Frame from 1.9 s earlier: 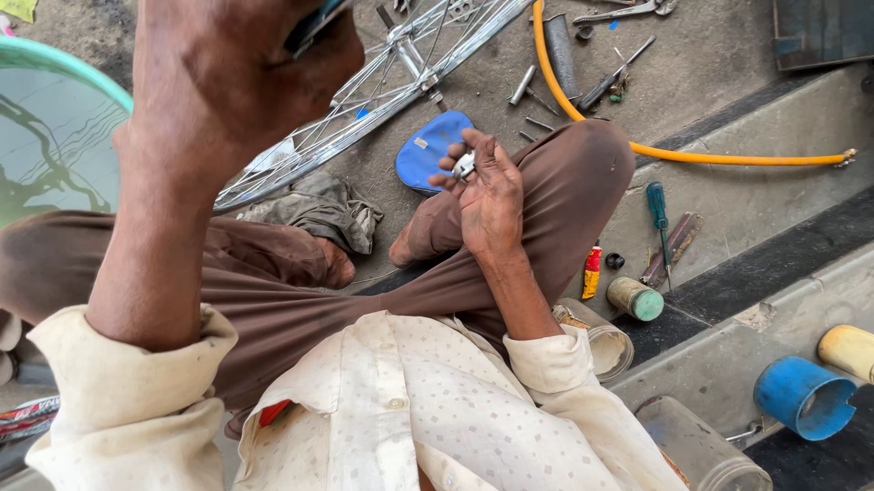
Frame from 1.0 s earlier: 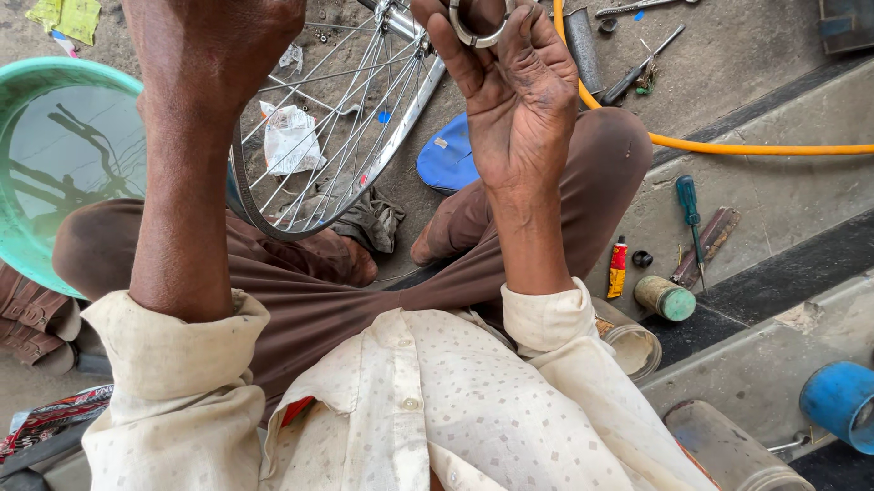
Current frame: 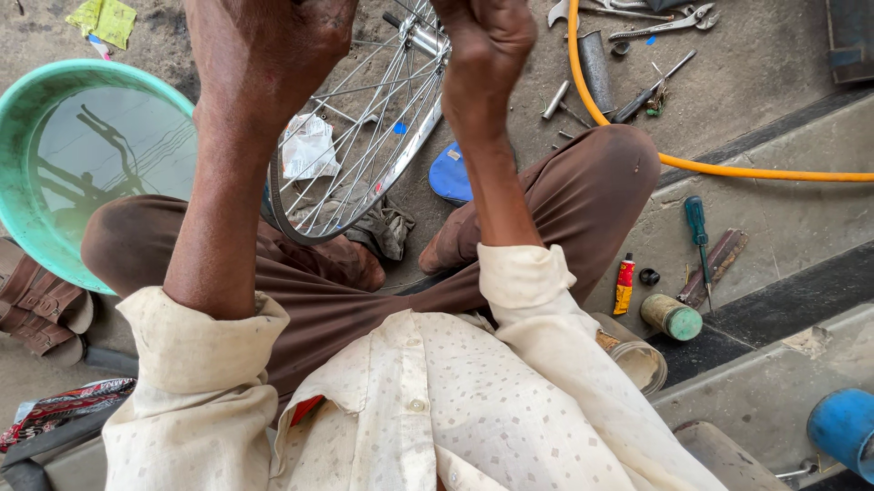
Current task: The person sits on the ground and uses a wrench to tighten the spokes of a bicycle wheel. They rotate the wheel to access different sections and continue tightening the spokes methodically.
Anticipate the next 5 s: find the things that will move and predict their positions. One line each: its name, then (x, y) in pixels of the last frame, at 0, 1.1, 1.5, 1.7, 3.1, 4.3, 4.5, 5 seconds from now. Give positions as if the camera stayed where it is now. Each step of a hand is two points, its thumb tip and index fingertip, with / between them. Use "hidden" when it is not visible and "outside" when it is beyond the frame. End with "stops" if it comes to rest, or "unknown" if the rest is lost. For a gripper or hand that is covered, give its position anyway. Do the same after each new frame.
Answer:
bicycle wheel with silver and blue rim: (396, 68) (418, 95) (410, 81) (397, 93) (433, 88) (384, 79) (388, 83) (409, 94)
round metal spoke wrench: hidden outside hidden hidden hidden (422, 33) (421, 42) (417, 64)
left hand: outside/(311, 6) (382, 30)/outside (347, 36)/outside (341, 40)/outside (338, 83)/outside (347, 153)/(339, 80) (353, 175)/(349, 94) (356, 208)/(358, 131)
right hand: outside/(443, 20) outside outside outside outside (409, 57)/(426, 34) (421, 78)/(428, 51) (406, 105)/(458, 56)

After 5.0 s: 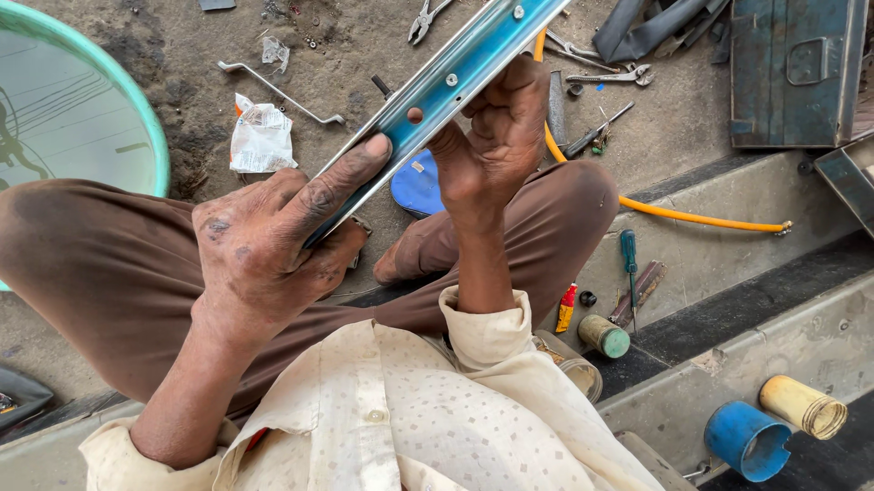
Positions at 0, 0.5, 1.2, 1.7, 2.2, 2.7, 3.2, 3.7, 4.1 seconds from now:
bicycle wheel with silver and blue rim: (423, 109) (401, 108) (414, 107) (407, 102) (408, 101) (403, 96) (408, 98) (416, 112) (428, 105)
round metal spoke wrench: (436, 80) (428, 100) (447, 63) (459, 39) hidden hidden hidden hidden hidden
left hand: (344, 220)/(370, 139) (320, 199)/(339, 127) (333, 196)/(352, 132) (335, 197)/(342, 131) (328, 215)/(348, 137) (330, 199)/(336, 128) (345, 195)/(352, 129) (339, 165)/(365, 93) (305, 160)/(329, 88)
right hand: (416, 120)/(474, 80) (446, 107)/(460, 79) (475, 54)/(490, 37) (478, 64)/(485, 30) (504, 48)/(491, 37) (476, 39)/(486, 12) (457, 31)/(481, 5) (501, 7)/(502, 8) (491, 9)/(481, 28)

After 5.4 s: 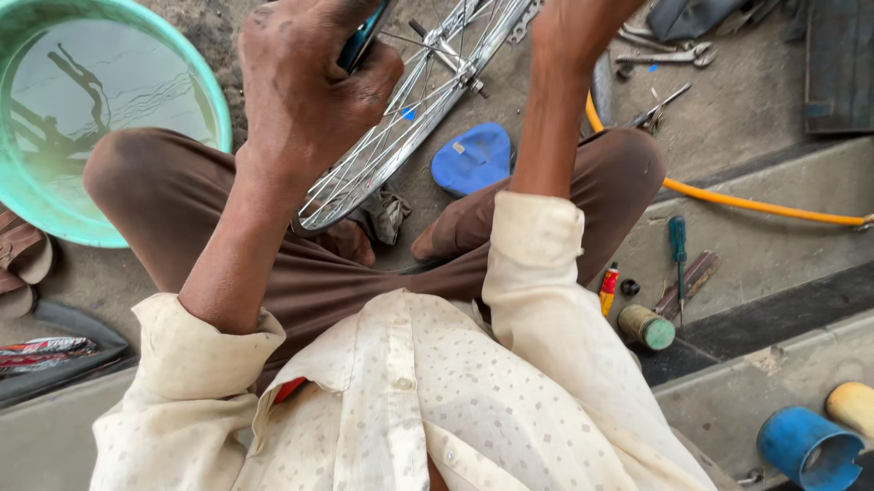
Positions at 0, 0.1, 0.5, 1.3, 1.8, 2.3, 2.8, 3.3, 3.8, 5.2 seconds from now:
bicycle wheel with silver and blue rim: (440, 57) (437, 44) (400, 64) (422, 61) (402, 64) (390, 44) (417, 32) (399, 40) (397, 16) (418, 65)
left hand: (362, 50)/outside (381, 33)/outside (336, 79)/outside (377, 20)/outside (334, 23)/outside (322, 0)/outside (327, 13)/outside (342, 8)/outside (355, 37)/outside (422, 10)/outside

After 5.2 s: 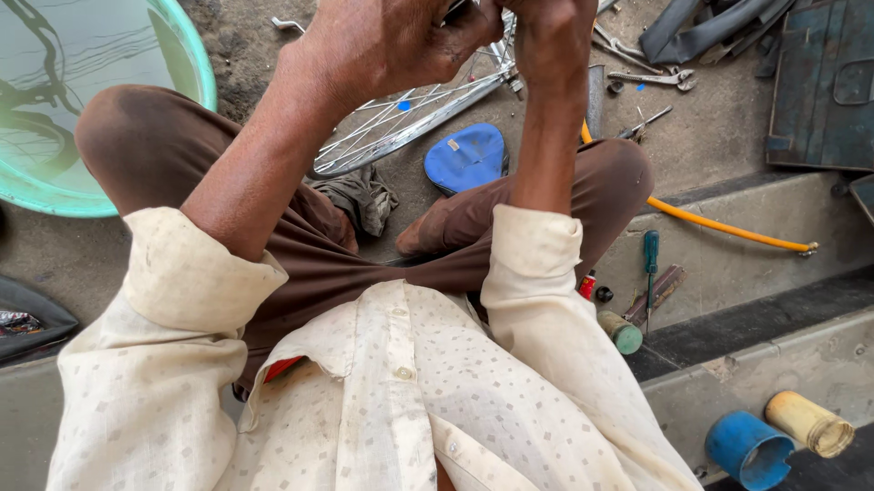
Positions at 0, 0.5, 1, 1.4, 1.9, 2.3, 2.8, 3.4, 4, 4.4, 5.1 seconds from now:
bicycle wheel with silver and blue rim: (457, 79) (468, 49) (477, 31) (476, 44) (490, 46) (493, 54) (469, 58) outside outside (519, 30) (514, 33)
left hand: (469, 25)/(466, 7) (427, 15)/(425, 7) (403, 59)/outside (452, 74)/outside (469, 61)/outside (462, 45)/outside (430, 44)/outside (499, 41)/outside (524, 44)/outside (472, 42)/outside (480, 53)/outside

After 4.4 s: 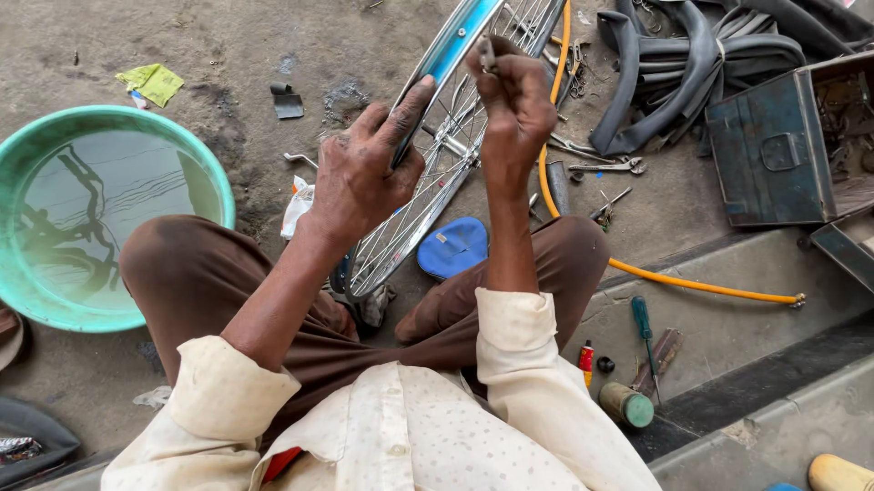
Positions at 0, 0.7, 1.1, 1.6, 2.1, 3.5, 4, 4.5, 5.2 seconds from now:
round metal spoke wrench: (488, 55) (453, 98) (448, 105) (446, 106) (464, 107) (444, 79) (443, 83) (443, 87) hidden
left hand: (414, 151)/(430, 73) (422, 158)/(433, 78) (421, 151)/(434, 72) (402, 163)/(424, 82) (404, 163)/(432, 88) (415, 118)/(427, 39) (410, 116)/(427, 41) (415, 127)/(434, 50) (417, 121)/(432, 47)
right hand: (480, 77)/(486, 72) (461, 101)/(459, 90) (437, 107)/(444, 74) (422, 97)/(415, 65) (441, 101)/(452, 87) (447, 90)/(448, 68) (424, 90)/(438, 48) (441, 93)/(452, 56) (431, 79)/(440, 52)

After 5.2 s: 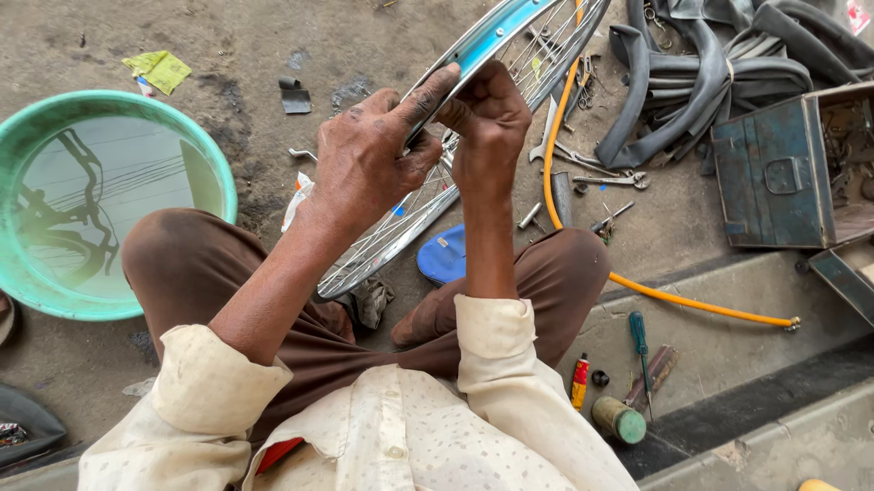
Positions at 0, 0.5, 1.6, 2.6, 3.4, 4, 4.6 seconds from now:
bicycle wheel with silver and blue rim: (448, 153) (495, 117) (449, 150) (471, 141) (470, 131) (522, 155) (473, 168)
round metal spoke wrench: hidden hidden hidden (484, 115) hidden hidden (532, 106)
left hand: (428, 136)/(449, 66) (485, 139)/(501, 61) (416, 168)/(448, 88) (426, 163)/(467, 93) (438, 130)/(475, 47) (475, 188)/(518, 114) (446, 129)/(476, 55)
right hand: (445, 94)/(456, 68) (488, 98)/(516, 80) (456, 140)/(462, 130) (449, 121)/(445, 91) (465, 88)/(472, 58) (542, 104)/(551, 85) (529, 125)/(536, 117)

